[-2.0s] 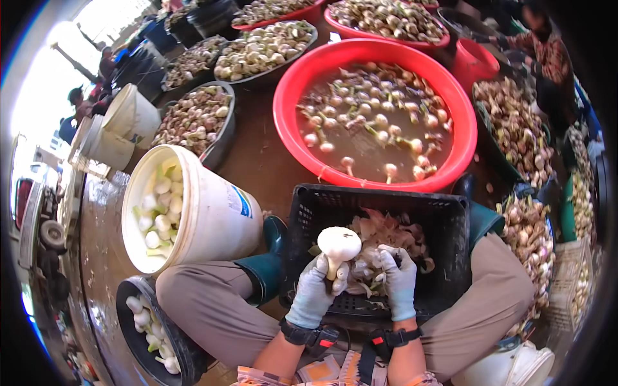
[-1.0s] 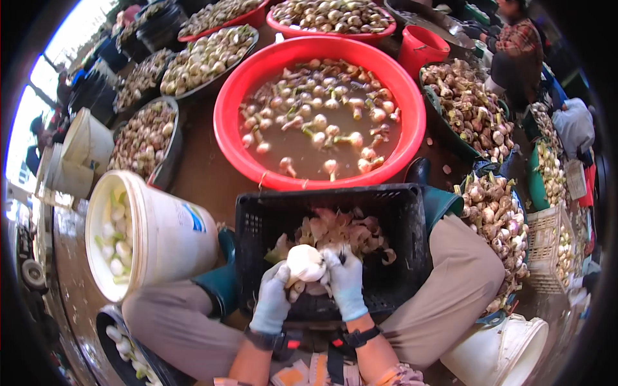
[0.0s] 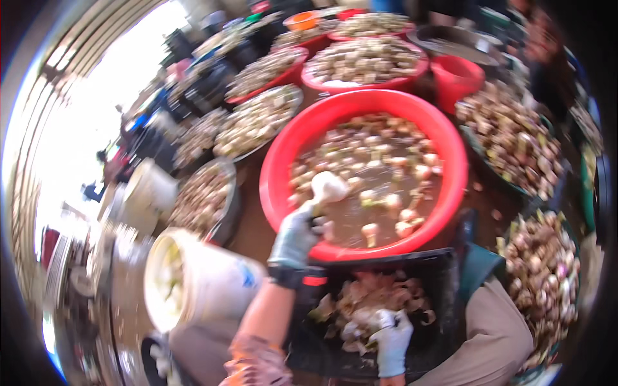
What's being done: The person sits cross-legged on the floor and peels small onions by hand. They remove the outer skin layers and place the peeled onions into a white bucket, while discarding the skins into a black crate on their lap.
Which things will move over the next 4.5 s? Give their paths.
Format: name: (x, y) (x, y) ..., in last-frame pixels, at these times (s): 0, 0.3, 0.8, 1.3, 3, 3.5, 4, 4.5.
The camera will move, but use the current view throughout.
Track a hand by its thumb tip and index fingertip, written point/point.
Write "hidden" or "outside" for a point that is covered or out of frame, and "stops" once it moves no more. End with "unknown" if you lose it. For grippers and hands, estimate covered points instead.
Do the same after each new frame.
large white onion bulb: (328, 187) (202, 268) hidden hidden hidden hidden hidden hidden
small onion bulb with green stem: (393, 202) (393, 202) (393, 202) hidden (322, 334) (343, 324) (348, 330) (344, 320)
left hand: (313, 199)/(322, 201) (210, 287)/(213, 278) (252, 189)/(259, 181) (404, 219)/(397, 204) (310, 323)/(324, 327) (324, 332)/(326, 322) (331, 337)/(332, 321) (338, 337)/(332, 321)
right hand: (385, 313)/(383, 318) (405, 308)/(403, 305) (390, 312)/(389, 308) (376, 323)/(372, 317) (340, 341)/(344, 335) (351, 333)/(358, 329) (389, 316)/(385, 313) (355, 327)/(361, 329)

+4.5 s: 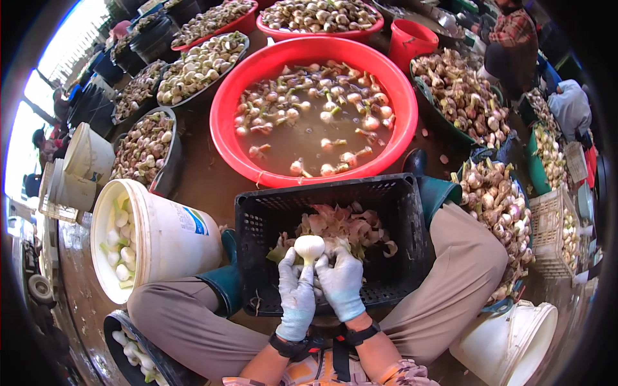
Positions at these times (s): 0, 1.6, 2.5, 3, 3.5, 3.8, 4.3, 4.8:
onion bulb with green stem: hidden hidden hidden hidden (310, 169) (293, 246) (289, 265) (303, 271)
small dark peeling knife: hidden (354, 248) (358, 239) hidden hidden hidden hidden (334, 260)
left hand: (307, 267)/(296, 252) (299, 263)/(312, 263) (89, 220)/(95, 202) (367, 140)/(370, 133) (300, 153)/(311, 153) (276, 235)/(294, 237) (270, 251)/(289, 255) (302, 273)/(305, 250)
right hand: (322, 255)/(328, 257) (343, 252)/(338, 248) (345, 242)/(346, 232) (335, 255)/(332, 247) (343, 246)/(343, 225) (309, 266)/(312, 239) (317, 269)/(312, 268) (321, 263)/(316, 262)

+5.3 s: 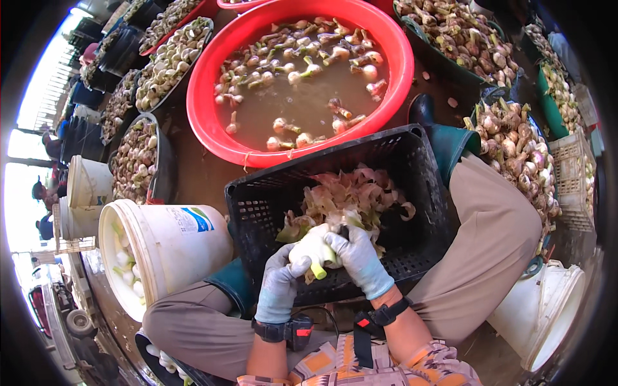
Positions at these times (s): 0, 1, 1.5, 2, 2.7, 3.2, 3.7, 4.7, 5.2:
onion bulb with green stem: (308, 255) (303, 237) (269, 230) (104, 374) hidden hidden hidden hidden hidden
round pale onion bulb: hidden hidden hidden hidden hidden (292, 173) (285, 245) (307, 243) (294, 250)
small dark peeling knife: (344, 233) (336, 247) hidden hidden hidden hidden hidden hidden hidden
left hand: (305, 263)/(307, 245) (303, 251)/(293, 231) (266, 253)/(281, 240) (91, 335)/(85, 325) (365, 98)/(361, 90) (271, 163)/(294, 159) (266, 242)/(285, 235) (312, 251)/(307, 229) (287, 261)/(292, 229)
right hand: (329, 234)/(328, 234) (329, 241)/(331, 239) (368, 209)/(368, 210) (344, 215)/(348, 206) (338, 223)/(332, 220) (340, 217)/(343, 184) (309, 249)/(300, 235) (326, 235)/(325, 232) (366, 203)/(365, 201)

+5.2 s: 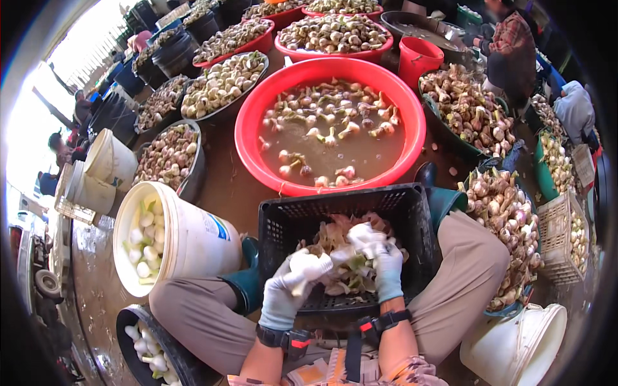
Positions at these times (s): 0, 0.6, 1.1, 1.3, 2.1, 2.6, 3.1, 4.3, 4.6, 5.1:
round pale onion bulb: (306, 266) (312, 262) (314, 256) (309, 255) (324, 262) (322, 259) (98, 308) hidden hidden hidden
small dark peeling knife: hidden (353, 253) (347, 255) (356, 254) (385, 248) hidden hidden hidden hidden hidden
left hand: (301, 273)/(307, 251) (316, 269)/(316, 256) (307, 265)/(315, 257) (310, 266)/(304, 255) (312, 267)/(320, 263) (310, 264)/(323, 266) (107, 325)/(108, 310) (319, 186)/(330, 188) (305, 194)/(316, 197) (321, 115)/(321, 110)
right hand: (366, 245)/(366, 244) (339, 251)/(336, 257) (336, 254)/(335, 250) (343, 249)/(352, 242) (373, 247)/(369, 245) (358, 239)/(355, 243) (352, 248)/(353, 242) (329, 270)/(339, 274) (340, 271)/(346, 274) (354, 245)/(351, 242)

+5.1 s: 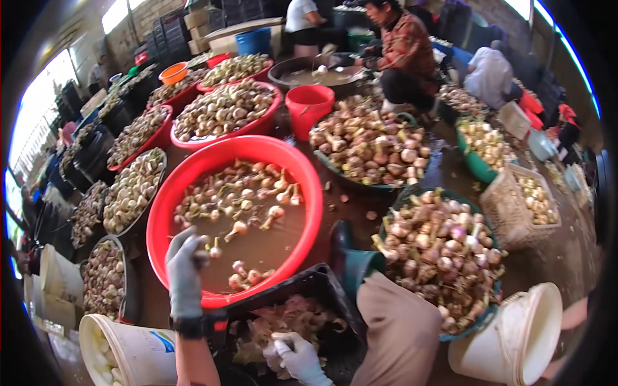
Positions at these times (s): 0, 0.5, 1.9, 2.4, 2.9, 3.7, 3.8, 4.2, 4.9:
onion bulb with long pale stem: hidden hidden (222, 359) (231, 366) (236, 369) (239, 371) (240, 370) (226, 369) (232, 367)
small dark peeling knife: hidden hidden hidden (251, 371) (255, 371) (269, 354) (268, 352) (286, 329) hidden
left hand: (196, 238)/(197, 228) (272, 229)/(269, 214) (225, 362)/(228, 365) (229, 361)/(233, 364) (234, 366)/(233, 368) (239, 377)/(238, 359) (245, 378)/(242, 358) (217, 374)/(223, 354) (219, 363)/(239, 360)
right hand: (279, 342)/(275, 340) (274, 347)/(267, 344) (242, 374)/(239, 369) (246, 373)/(245, 360) (250, 374)/(259, 367) (253, 358)/(250, 354) (255, 354)/(253, 350) (277, 340)/(285, 322) (254, 358)/(257, 355)

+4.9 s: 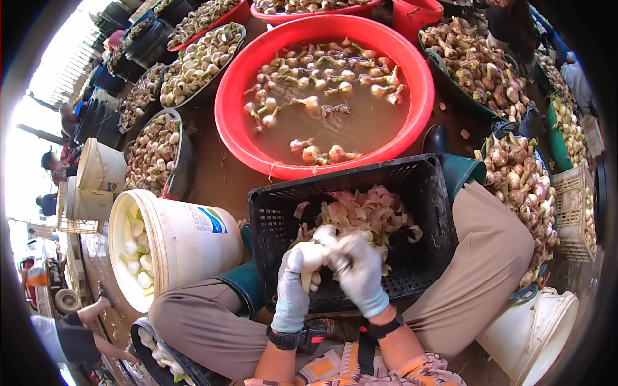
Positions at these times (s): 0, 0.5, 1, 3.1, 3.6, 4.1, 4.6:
onion bulb with long pale stem: (308, 257) (312, 256) (116, 370) hidden hidden hidden hidden
onion bulb with thick green stem: hidden hidden hidden (298, 265) (301, 267) (319, 261) (302, 253)
left hand: (294, 250)/(317, 250) (282, 250)/(332, 256) (97, 328)/(92, 300) (285, 239)/(299, 264) (301, 245)/(306, 264) (312, 258)/(317, 244) (288, 254)/(301, 236)
right hand: (338, 249)/(343, 246) (359, 231)/(359, 233) (374, 215)/(371, 214) (318, 263)/(311, 251) (328, 264)/(329, 256) (333, 257)/(332, 251) (353, 242)/(358, 235)

